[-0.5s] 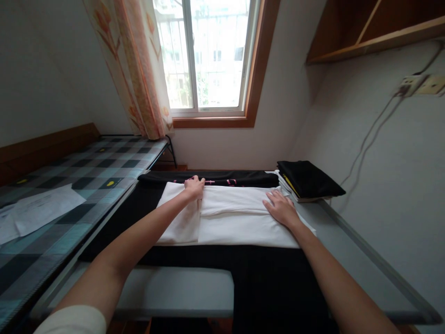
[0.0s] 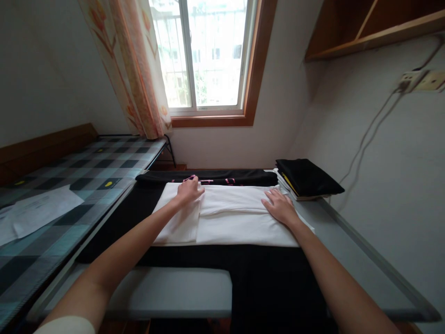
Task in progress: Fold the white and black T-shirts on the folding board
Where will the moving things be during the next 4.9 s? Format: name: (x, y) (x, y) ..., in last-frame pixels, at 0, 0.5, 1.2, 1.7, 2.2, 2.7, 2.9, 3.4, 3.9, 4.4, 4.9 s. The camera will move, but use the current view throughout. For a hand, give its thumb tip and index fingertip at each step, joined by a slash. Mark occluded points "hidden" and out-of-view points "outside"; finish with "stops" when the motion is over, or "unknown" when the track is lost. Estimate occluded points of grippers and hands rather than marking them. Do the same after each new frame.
white T-shirt: (222, 214) (221, 215) (221, 215) (221, 213) (221, 214) (220, 213) (220, 214) (206, 213) stops
left hand: (204, 190)/(198, 185) (201, 202)/(197, 204) (208, 200)/(204, 206) (207, 200)/(204, 206) (208, 200)/(204, 206) (207, 201)/(204, 206) (207, 201)/(204, 206) (207, 200)/(206, 204) (232, 244)/(237, 234) (221, 241)/(231, 237) (223, 220)/(225, 213)

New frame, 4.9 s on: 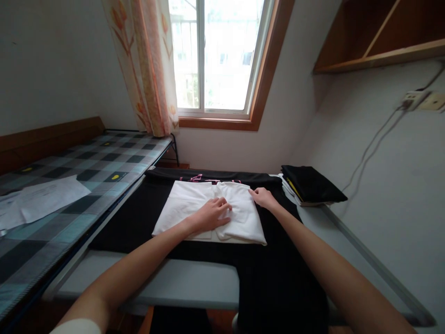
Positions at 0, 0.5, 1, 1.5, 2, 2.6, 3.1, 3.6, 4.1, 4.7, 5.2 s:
white T-shirt: (211, 210) (210, 211) (211, 209) (223, 191) (221, 190) (221, 190) (223, 192) (223, 192) (202, 191) stops
left hand: (230, 218)/(232, 212) (178, 188)/(171, 190) (179, 184)/(178, 183) (192, 177)/(189, 170) (228, 210)/(231, 203) (236, 212)/(236, 213) (224, 202)/(225, 193) (219, 204)/(222, 198) (192, 170)/(200, 176) (192, 189)/(193, 178) (186, 183)/(183, 181)
right hand: (248, 189)/(251, 196) (242, 191)/(245, 190) (243, 191)/(245, 185) (250, 175)/(255, 168) (245, 209)/(244, 197) (265, 212)/(257, 209) (258, 189)/(259, 187) (253, 187)/(252, 187) (213, 176)/(209, 172) (205, 206)/(204, 194) (218, 191)/(220, 195)

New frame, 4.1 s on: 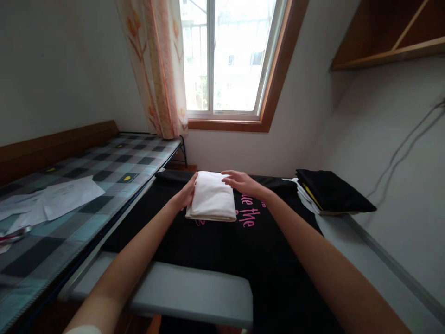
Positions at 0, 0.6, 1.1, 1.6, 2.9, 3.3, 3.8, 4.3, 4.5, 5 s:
white T-shirt: (212, 196) (210, 195) (210, 195) (209, 195) (240, 192) stops
left hand: (202, 174)/(210, 180) (202, 192)/(203, 181) (196, 187)/(193, 184) (196, 187)/(196, 175) (212, 191)/(210, 194) (210, 189)/(209, 191) (222, 200)/(224, 190) stops
right hand: (225, 180)/(220, 176) (215, 211)/(214, 198) (229, 196)/(230, 200) (222, 205)/(224, 195) (241, 207)/(238, 198) (231, 201)/(234, 198) (222, 185)/(231, 177) (238, 198)/(246, 188) (253, 206)/(259, 196) (263, 197)/(268, 207)

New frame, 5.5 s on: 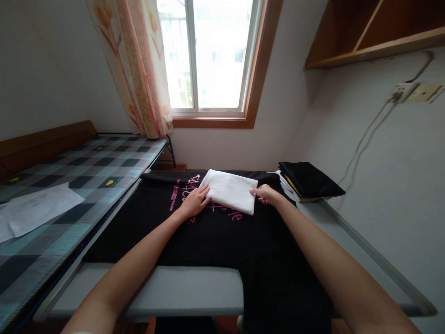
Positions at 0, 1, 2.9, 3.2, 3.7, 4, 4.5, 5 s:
white T-shirt: (229, 190) (229, 189) (316, 176) stops
black T-shirt with pink lettering: (224, 231) (224, 231) (224, 231) (224, 231) (226, 228) (226, 219) (224, 199) (222, 197)
left hand: (212, 198)/(211, 187) (212, 198)/(212, 188) (213, 199)/(215, 194) (213, 200)/(215, 194) (199, 194)/(191, 183) (198, 187)/(191, 179) (199, 175)/(192, 168) (197, 176)/(192, 171)
right hand: (248, 192)/(252, 192) (243, 186)/(244, 179) (314, 185)/(317, 182) (328, 191)/(345, 185) (262, 213)/(264, 200) (257, 202)/(260, 191) (251, 185)/(254, 178) (252, 186)/(254, 178)

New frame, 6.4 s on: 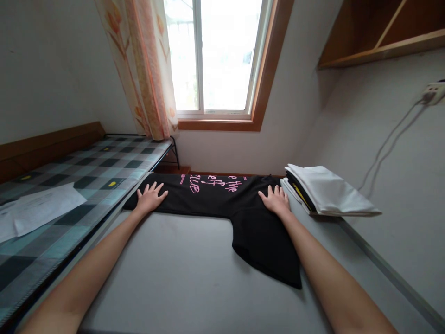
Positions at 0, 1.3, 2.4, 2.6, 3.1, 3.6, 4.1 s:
left hand: (167, 192)/(163, 184) (167, 197)/(163, 188) (203, 211)/(207, 204) (229, 225)/(242, 215) (246, 204)/(240, 216) (231, 199)/(232, 197) (228, 200)/(228, 193)
right hand: (260, 191)/(271, 186) (271, 205)/(272, 197) (277, 205)/(273, 202) (277, 205)/(273, 202) (279, 199)/(274, 202) (277, 201)/(274, 193) (282, 201)/(278, 201)

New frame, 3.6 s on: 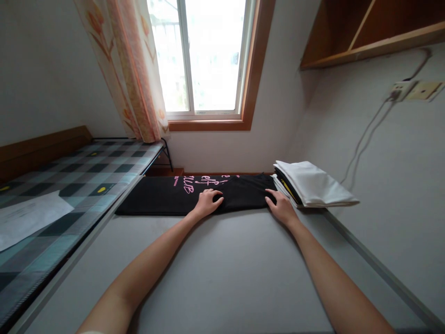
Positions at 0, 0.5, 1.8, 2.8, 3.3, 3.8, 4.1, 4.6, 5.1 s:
left hand: (223, 198)/(224, 196) (220, 198)/(220, 192) (225, 207)/(226, 209) (213, 194)/(213, 194) (233, 214)/(231, 212) (232, 214)/(232, 212) (232, 213)/(231, 212) (207, 210)/(216, 207) (119, 210)/(128, 208)
right hand: (267, 197)/(264, 190) (272, 197)/(268, 197) (238, 184)/(238, 181) (272, 195)/(270, 193) (274, 189)/(272, 190) (266, 196)/(257, 190) (262, 203)/(254, 196) (276, 207)/(268, 202) (277, 204)/(269, 202)

